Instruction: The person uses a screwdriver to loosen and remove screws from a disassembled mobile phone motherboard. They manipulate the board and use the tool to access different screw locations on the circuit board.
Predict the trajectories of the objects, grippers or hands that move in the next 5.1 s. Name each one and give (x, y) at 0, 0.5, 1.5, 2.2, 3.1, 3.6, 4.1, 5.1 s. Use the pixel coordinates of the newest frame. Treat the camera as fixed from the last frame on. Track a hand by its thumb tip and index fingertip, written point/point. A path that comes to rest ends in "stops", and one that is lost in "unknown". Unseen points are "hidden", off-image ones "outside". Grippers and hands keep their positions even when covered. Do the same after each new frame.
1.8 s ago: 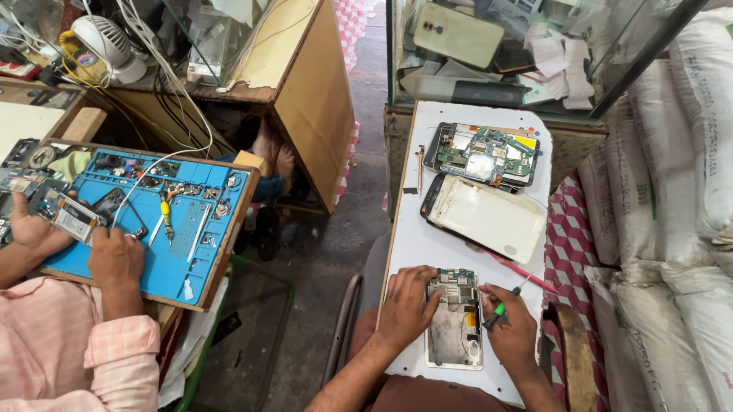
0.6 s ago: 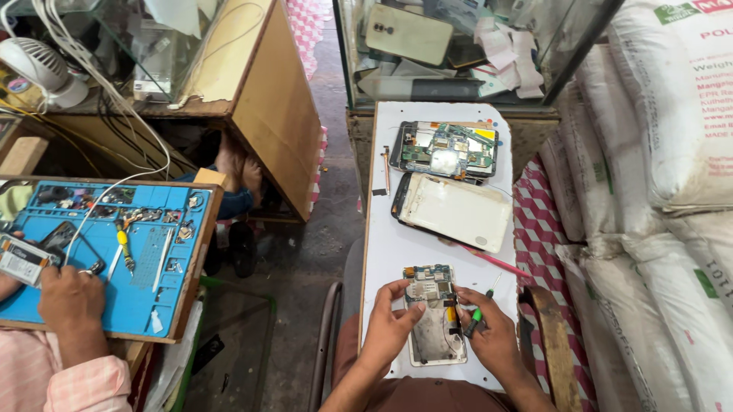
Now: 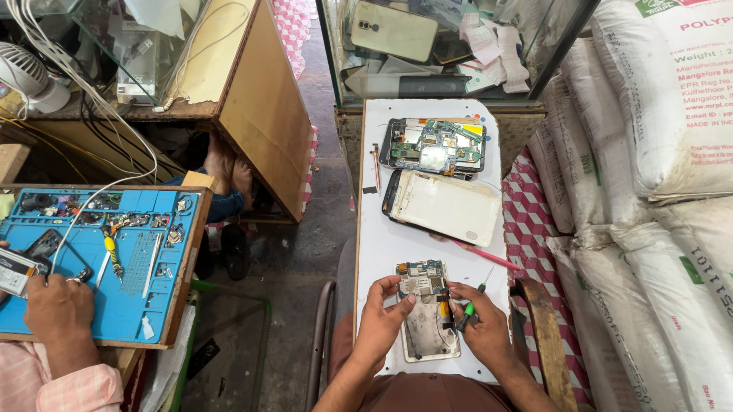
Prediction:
green and black screwdriver: (471, 307) (471, 306) (470, 309) (471, 307) (475, 309) (474, 309) (479, 297) (476, 322)
left hand: (412, 299)/(398, 280) (418, 313)/(395, 285) (408, 302)/(401, 286) (399, 301)/(394, 286) (407, 304)/(390, 275) (408, 297)/(400, 272) (403, 279)/(403, 269) (425, 319)/(399, 278)
right hand: (451, 306)/(452, 288) (449, 309)/(450, 287) (447, 312)/(448, 292) (447, 309)/(450, 291) (452, 307)/(453, 292) (456, 305)/(456, 292) (457, 293)/(456, 281) (460, 320)/(456, 301)

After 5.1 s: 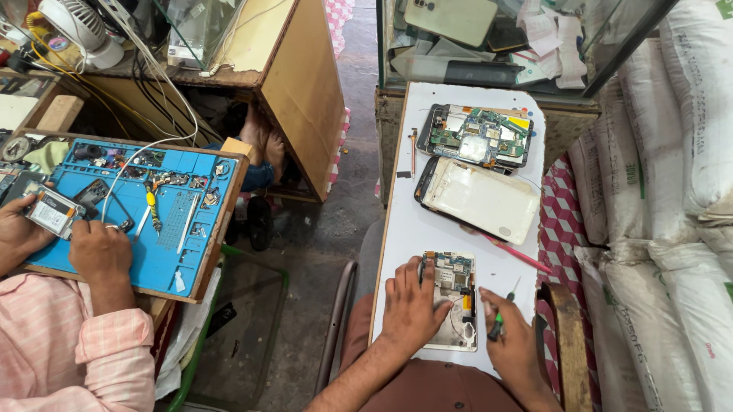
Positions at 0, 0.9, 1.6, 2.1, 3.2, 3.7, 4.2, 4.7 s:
disassembled white phone with motherboard: (449, 301) (447, 285) (435, 277) (436, 264) (437, 254) stops
green and black screwdriver: (502, 314) (505, 315) (516, 301) (511, 294) (506, 284) (502, 287) stops
left hand: (450, 304)/(428, 261) (467, 309)/(448, 247) (443, 308)/(459, 251) (435, 277)/(474, 260) (449, 277)/(472, 274) (442, 284)/(471, 275) (462, 320)/(468, 276) (457, 302)/(464, 279)
right hand: (485, 309)/(483, 291) (484, 309)/(480, 296) (496, 293)/(496, 282) (487, 289)/(492, 271) (482, 280)/(489, 265) (481, 284)/(486, 269) (479, 285)/(482, 272) (476, 286)/(480, 273)

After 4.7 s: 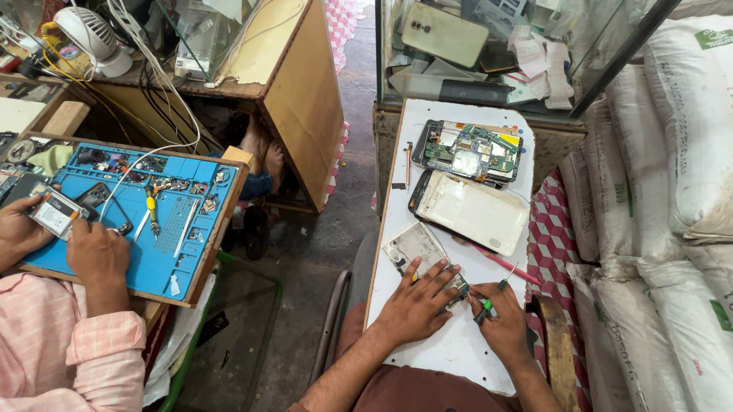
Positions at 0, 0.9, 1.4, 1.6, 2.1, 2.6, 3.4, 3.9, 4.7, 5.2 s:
green and black screwdriver: (490, 302) (489, 301) (491, 300) (492, 301) (495, 300) (503, 301) (507, 296) (502, 299) stops
left hand: (449, 315)/(456, 292) (445, 311)/(463, 290) (446, 309)/(467, 290) (446, 309)/(466, 291) (448, 309)/(471, 297) stops
right hand: (468, 299)/(472, 286) (473, 295)/(473, 285) (474, 296)/(475, 283) (474, 296)/(476, 283) (477, 293)/(480, 283) (489, 294)/(487, 275) (520, 291)/(492, 283) (483, 291)/(485, 280) (478, 290)/(482, 280) (479, 290)/(479, 281)

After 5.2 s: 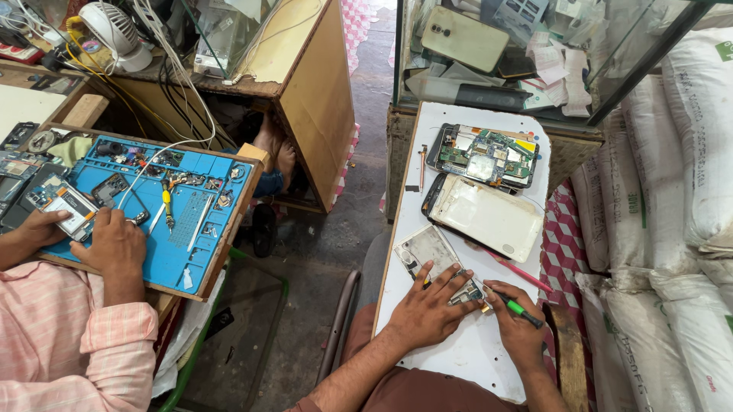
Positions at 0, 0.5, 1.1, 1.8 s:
right hand: (490, 296)/(490, 287) (499, 296)/(496, 290) (500, 296)/(495, 288) (503, 297)/(508, 280)

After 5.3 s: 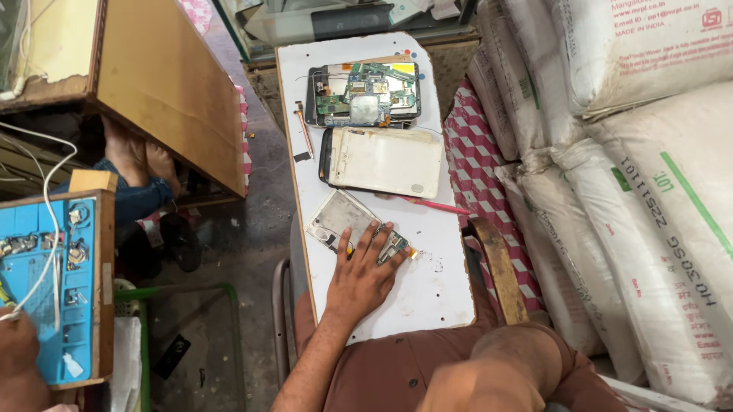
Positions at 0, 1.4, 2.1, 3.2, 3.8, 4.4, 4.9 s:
disassembled white phone with motherboard: (360, 232) (349, 223) stops
green and black screwdriver: hidden (437, 240) (436, 240) (427, 239) (431, 237) (426, 233) (420, 224)
left hand: (391, 267)/(408, 249) (382, 259)/(403, 241) (382, 259)/(399, 242) (381, 258)/(400, 240) (381, 258)/(399, 241) (383, 260)/(394, 236) (383, 257)/(394, 236)
right hand: outside (420, 241)/(416, 233) (418, 240)/(412, 234) (411, 238)/(411, 231) (417, 239)/(422, 219) (412, 236)/(407, 229) (407, 234)/(436, 210)

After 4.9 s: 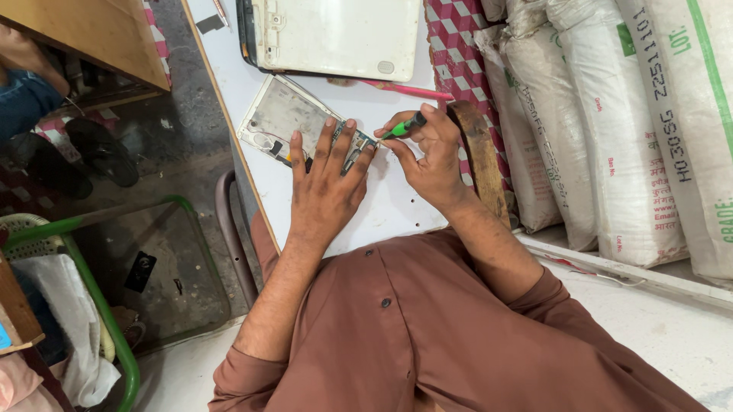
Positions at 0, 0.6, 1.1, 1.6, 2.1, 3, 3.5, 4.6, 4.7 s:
green and black screwdriver: (400, 129) (391, 146) (386, 134) (384, 136) (383, 129) (382, 135) (395, 132) (418, 142) (409, 147)
right hand: (384, 143)/(419, 108) (394, 150)/(399, 139) (386, 144)/(389, 121) (374, 158)/(387, 125) (371, 133)/(384, 104) (385, 139)/(382, 121) (386, 149)/(402, 121) (412, 150)/(445, 120) (401, 158)/(426, 132)

